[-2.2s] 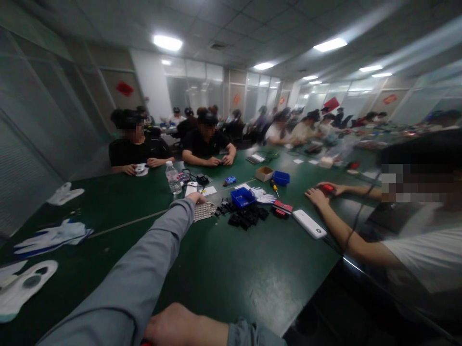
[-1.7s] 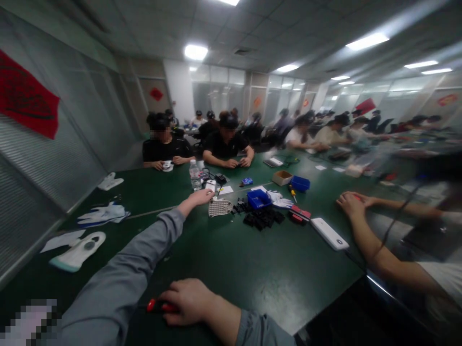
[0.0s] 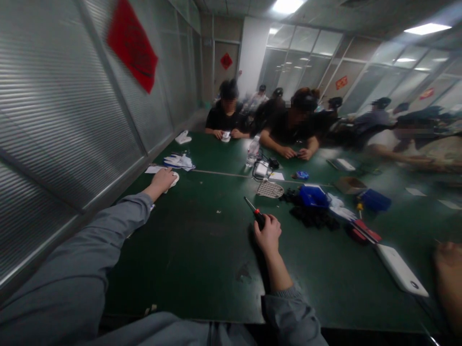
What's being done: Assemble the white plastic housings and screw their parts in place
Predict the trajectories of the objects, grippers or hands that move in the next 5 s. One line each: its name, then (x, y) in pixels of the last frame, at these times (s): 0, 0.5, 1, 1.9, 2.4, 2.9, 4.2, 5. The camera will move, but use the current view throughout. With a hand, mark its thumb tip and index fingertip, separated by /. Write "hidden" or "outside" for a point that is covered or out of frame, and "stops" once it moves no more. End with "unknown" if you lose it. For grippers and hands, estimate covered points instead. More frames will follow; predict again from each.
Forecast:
white housing with teal edge: (174, 180) (174, 180) (174, 180) (174, 180) (174, 180) (174, 180) (169, 181) (210, 220)
small grey round washer: hidden (216, 220) (219, 227) (213, 224) (217, 232) hidden hidden hidden
left hand: (174, 180)/(177, 182) (214, 222)/(219, 215) (214, 230)/(218, 229) (210, 224)/(215, 224) (215, 237)/(218, 233) (218, 235)/(217, 232) (170, 187)/(163, 176) (200, 227)/(210, 223)
right hand: (258, 222)/(263, 215) (251, 223)/(253, 214) (229, 232)/(227, 225) (222, 239)/(218, 227) (221, 235)/(220, 232) (222, 231)/(219, 229) (230, 233)/(227, 230) (235, 231)/(235, 227)

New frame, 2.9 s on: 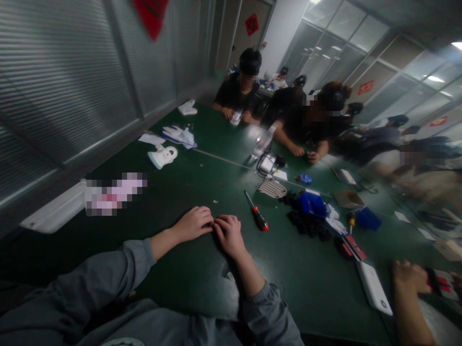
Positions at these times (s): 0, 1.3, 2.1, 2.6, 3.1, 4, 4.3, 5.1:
white housing with teal edge: (163, 156) (166, 158) (207, 212) (204, 218) stops
white plastic hinge arm: (158, 143) (158, 143) (158, 143) (158, 143) (168, 162) (191, 209) (190, 205) (190, 205)
left hand: (212, 227)/(211, 224) (166, 164)/(160, 150) (194, 217)/(205, 214) (181, 179)/(183, 166) (168, 158)/(171, 155) (194, 212)/(196, 203) (193, 210)/(194, 201) (192, 209)/(195, 197)
right hand: (217, 225)/(214, 222) (225, 228)/(222, 223) (230, 226)/(230, 222) (230, 226)/(230, 222) (233, 225)/(233, 223) (229, 221)/(227, 218) (223, 222)/(221, 215) (227, 220)/(225, 214)

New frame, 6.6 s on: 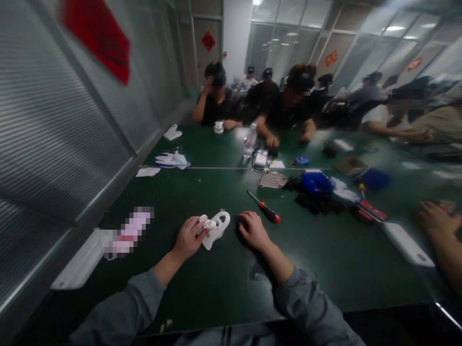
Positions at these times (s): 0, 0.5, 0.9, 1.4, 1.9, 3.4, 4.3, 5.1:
white housing with teal edge: (217, 229) (217, 229) (217, 229) (213, 234) (214, 233) (231, 226) (233, 244) (227, 251)
white plastic hinge arm: (207, 224) (213, 227) (208, 232) (203, 235) (206, 238) (208, 237) (210, 245) (220, 254)
left hand: (206, 229)/(209, 223) (204, 227)/(206, 225) (203, 227)/(203, 223) (207, 228)/(199, 217) (211, 234)/(205, 217) (222, 233)/(214, 221) (224, 242)/(221, 234) (225, 243)/(221, 241)
right hand: (241, 225)/(237, 218) (238, 230)/(234, 222) (231, 244)/(224, 237) (225, 254)/(218, 246) (227, 251)/(220, 243) (229, 237)/(236, 218) (233, 247)/(227, 227) (230, 256)/(225, 233)

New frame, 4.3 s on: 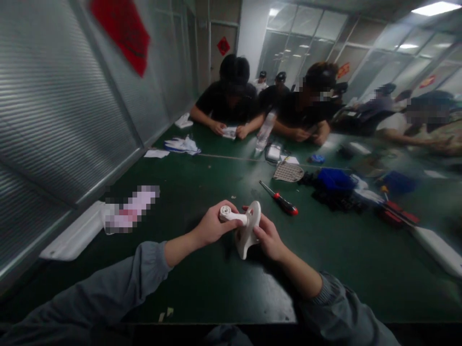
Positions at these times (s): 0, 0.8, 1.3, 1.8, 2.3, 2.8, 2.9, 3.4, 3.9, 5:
white plastic hinge arm: (232, 215) (232, 220) (243, 214) (244, 212) (245, 210) (246, 216) (246, 217) (250, 220) (243, 214) (244, 216)
left hand: (242, 222)/(236, 215) (244, 222)/(239, 220) (250, 227)/(249, 209) (251, 219)/(242, 207) (248, 211)/(242, 202) (248, 222)/(249, 212) (247, 222)/(250, 214) (248, 227)/(252, 223) (249, 217)/(246, 211) (249, 222)/(250, 214)
right hand: (253, 227)/(243, 209) (250, 237)/(242, 213) (258, 231)/(254, 205) (255, 238)/(258, 204) (264, 236)/(257, 205) (261, 235)/(254, 206) (259, 236)/(253, 206) (260, 238)/(254, 207) (254, 235)/(258, 205) (253, 237)/(255, 207)

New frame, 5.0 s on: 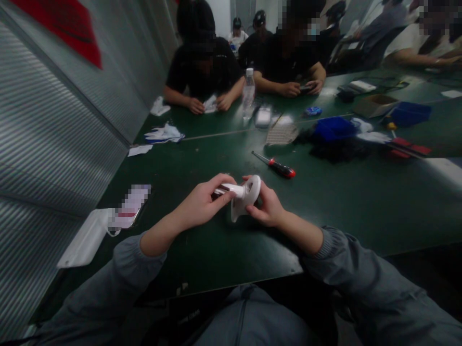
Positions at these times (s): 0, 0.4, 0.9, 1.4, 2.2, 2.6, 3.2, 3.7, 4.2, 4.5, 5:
white housing with teal edge: (246, 196) (251, 181) (237, 186) (207, 191) (219, 192) (215, 190) (216, 192) (217, 191) (217, 182) (230, 190) (234, 196)
white plastic hinge arm: (230, 190) (240, 168) (220, 177) (214, 177) hidden hidden hidden hidden hidden (226, 175) (230, 179)
left hand: (236, 195)/(237, 187) (229, 189)/(222, 162) (239, 203)/(235, 176) (206, 183)/(212, 178) (212, 202)/(222, 183) (206, 184)/(219, 177) (207, 183)/(221, 180) (207, 184)/(221, 179) (218, 190)/(215, 175) (231, 197)/(227, 181) (235, 204)/(236, 185)
right hand: (245, 209)/(243, 179) (251, 181)/(251, 171) (242, 195)/(241, 174) (248, 186)/(246, 182) (248, 188)/(247, 186) (249, 184)/(247, 187) (250, 189)/(249, 187) (249, 189)/(248, 185) (250, 187)/(244, 183) (244, 201)/(238, 197) (243, 196)/(239, 191)

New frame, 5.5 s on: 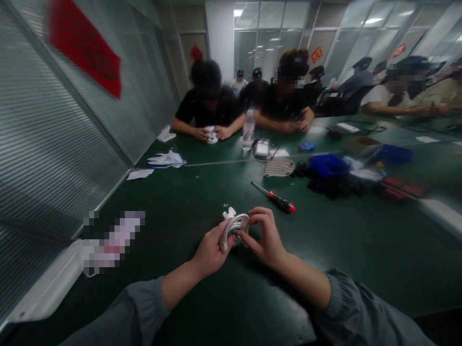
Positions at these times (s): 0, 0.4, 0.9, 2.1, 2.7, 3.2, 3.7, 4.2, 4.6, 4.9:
red and black screwdriver: (274, 198) (270, 196) (250, 209) (243, 222) (242, 226) stops
white housing with teal edge: (234, 230) (199, 203) (195, 201) (202, 203) stops
white plastic hinge arm: (229, 213) hidden hidden (192, 194) stops
small grey round washer: (238, 234) (197, 201) (193, 201) (203, 206) stops
left hand: (234, 238)/(234, 220) (200, 203)/(198, 198) (195, 202)/(193, 194) (202, 209)/(199, 195) stops
right hand: (242, 231)/(249, 224) (270, 203)/(274, 193) (253, 219)/(253, 210) (249, 235)/(247, 223) (253, 241)/(250, 218) (252, 239)/(253, 213) (252, 237)/(252, 211) (251, 239)/(252, 214) stops

